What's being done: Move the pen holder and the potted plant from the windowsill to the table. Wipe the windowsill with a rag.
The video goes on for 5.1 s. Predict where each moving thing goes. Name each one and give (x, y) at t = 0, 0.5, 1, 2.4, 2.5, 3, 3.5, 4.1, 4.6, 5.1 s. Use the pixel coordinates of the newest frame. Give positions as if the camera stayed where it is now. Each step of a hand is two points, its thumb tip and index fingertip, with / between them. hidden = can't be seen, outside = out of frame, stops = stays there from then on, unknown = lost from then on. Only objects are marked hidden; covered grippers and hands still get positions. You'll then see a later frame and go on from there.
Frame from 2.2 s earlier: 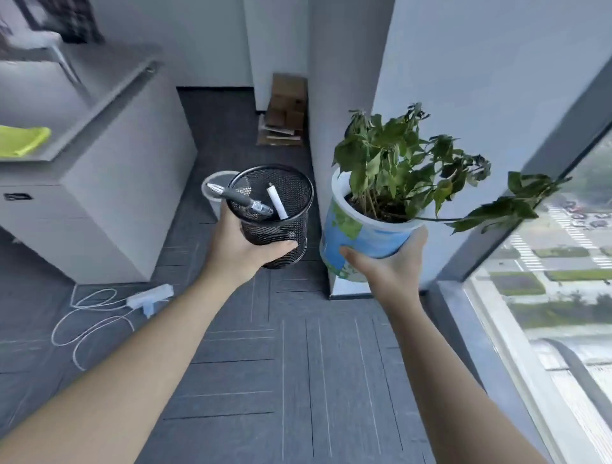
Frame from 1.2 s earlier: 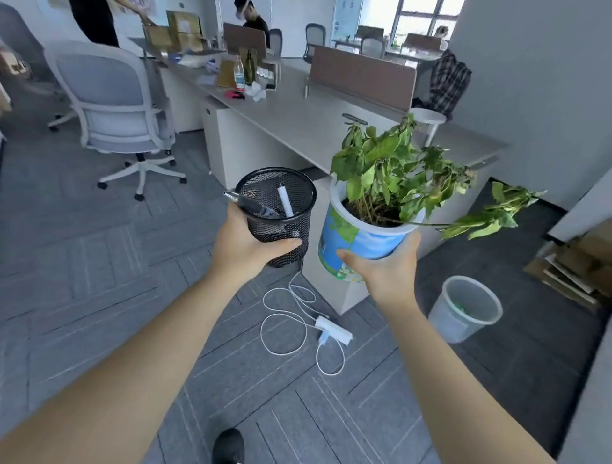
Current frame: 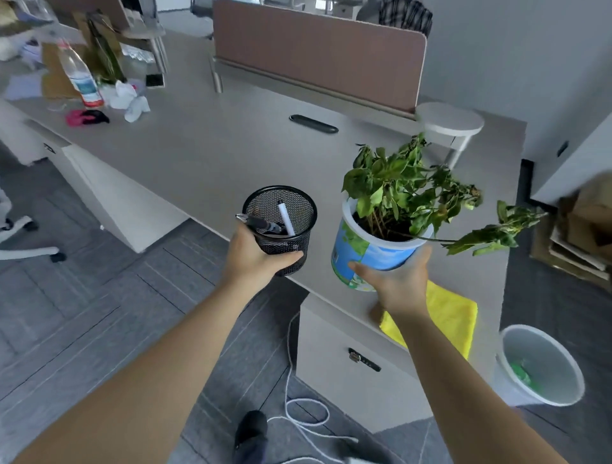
black mesh pen holder: (280, 227) (289, 171) (294, 179) (351, 240) (351, 240) hidden hidden hidden hidden hidden
plant in blue pot: (384, 222) (305, 144) (316, 160) (373, 221) (373, 221) hidden hidden hidden hidden hidden
yellow rag: (440, 318) (440, 318) (440, 318) (527, 396) outside hidden hidden hidden hidden outside
left hand: (302, 254)/(282, 235) (303, 208)/(301, 197) (309, 214)/(299, 200) (496, 355)/(491, 362) (552, 408)/(550, 414) unknown
right hand: (349, 265)/(393, 239) (328, 216)/(350, 200) (322, 220)/(364, 208) (583, 428)/(594, 445) outside unknown

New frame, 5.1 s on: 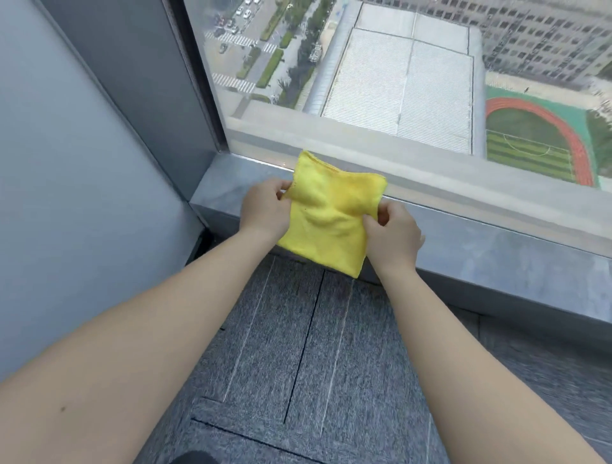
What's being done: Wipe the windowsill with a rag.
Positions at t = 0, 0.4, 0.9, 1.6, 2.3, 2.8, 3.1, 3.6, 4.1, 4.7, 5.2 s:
yellow rag: (331, 212) (318, 218) (319, 205) (294, 196) (264, 184) (246, 201) (306, 203) (325, 217) (383, 224) (443, 250) (414, 236)
left hand: (288, 194)/(296, 185) (275, 203)/(273, 192) (225, 212)/(216, 196) (207, 229)/(206, 202) (194, 229)/(196, 200) (194, 221)/(197, 202) (237, 215)/(236, 193) (272, 208)/(276, 193) (312, 217)/(312, 206) (369, 231)/(366, 217) (362, 222)/(366, 208)
right hand: (369, 214)/(368, 210) (323, 217)/(336, 184) (284, 201)/(308, 177) (262, 199)/(274, 171) (231, 188)/(242, 161) (220, 215)/(207, 191) (273, 207)/(287, 179) (301, 221)/(297, 193) (353, 210)/(374, 192) (417, 247)/(428, 221) (386, 227)/(400, 206)

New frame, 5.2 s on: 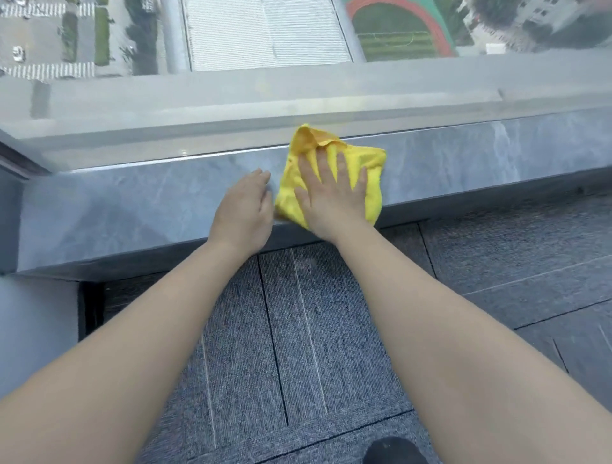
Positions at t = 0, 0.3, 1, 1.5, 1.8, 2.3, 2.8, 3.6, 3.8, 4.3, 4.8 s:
yellow rag: (331, 179) (377, 196) (374, 189) (478, 157) (434, 167) (418, 178) (466, 183) (499, 168) (537, 160) (502, 158) (549, 154)
left hand: (267, 190)/(265, 171) (298, 186)/(290, 171) (320, 189)/(302, 179) (407, 177)/(389, 156) (382, 190)/(365, 169) (350, 198)/(332, 175) (401, 181)/(384, 160) (460, 177)/(426, 166) (473, 171)/(455, 152) (484, 162)/(457, 144) (519, 145)/(489, 129)
right hand: (297, 183)/(303, 151) (353, 203)/(355, 169) (354, 201)/(331, 176) (450, 159)/(457, 131) (410, 172)/(401, 143) (396, 180)/(383, 153) (449, 193)/(426, 173) (480, 178)/(460, 153) (514, 167)/(504, 140) (472, 150)/(481, 123) (525, 161)/(517, 131)

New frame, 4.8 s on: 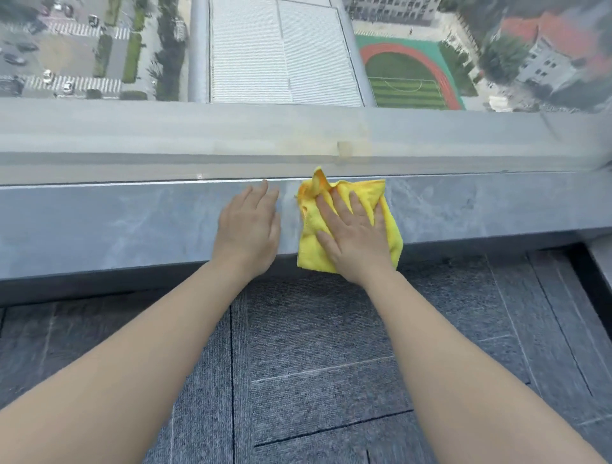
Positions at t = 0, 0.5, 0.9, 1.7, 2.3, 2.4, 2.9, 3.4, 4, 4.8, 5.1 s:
yellow rag: (348, 221) (414, 205) (376, 225) (424, 208) (508, 211) (512, 206) (493, 210) (558, 204) (567, 216) (594, 208) (603, 200)
left hand: (280, 210)/(273, 186) (317, 213)/(304, 190) (318, 227)/(304, 201) (374, 220)/(358, 196) (436, 205)/(421, 185) (431, 203)/(420, 181) (458, 203)/(435, 182) (514, 207)/(477, 188) (531, 202)/(493, 188) (579, 197)/(539, 187) (590, 194)/(546, 184)
right hand: (318, 226)/(318, 192) (383, 190)/(412, 174) (356, 237)/(338, 219) (398, 195)/(417, 171) (482, 205)/(497, 179) (486, 195)/(509, 176) (470, 207)/(458, 184) (537, 189)/(560, 178) (550, 209)/(541, 187) (579, 199)/(579, 180) (591, 183)/(603, 170)

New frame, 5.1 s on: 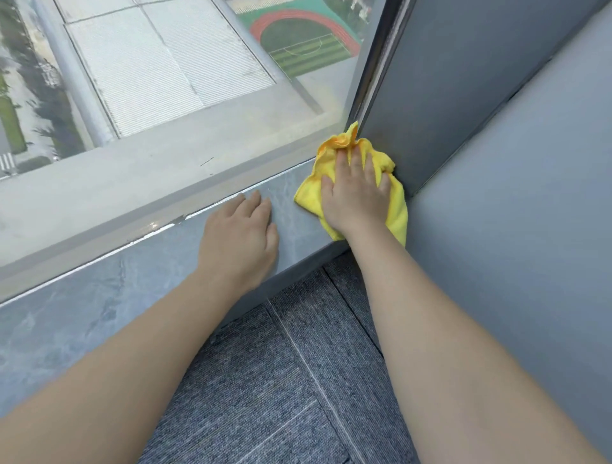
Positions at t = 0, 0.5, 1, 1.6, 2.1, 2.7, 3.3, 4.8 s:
yellow rag: (354, 186) (324, 221) (221, 332) hidden hidden hidden hidden hidden
left hand: (276, 219)/(267, 201) (261, 242)/(260, 220) (43, 327)/(130, 322) unknown
right hand: (326, 174)/(342, 145) (295, 212)/(286, 191) (305, 212)/(143, 252) unknown

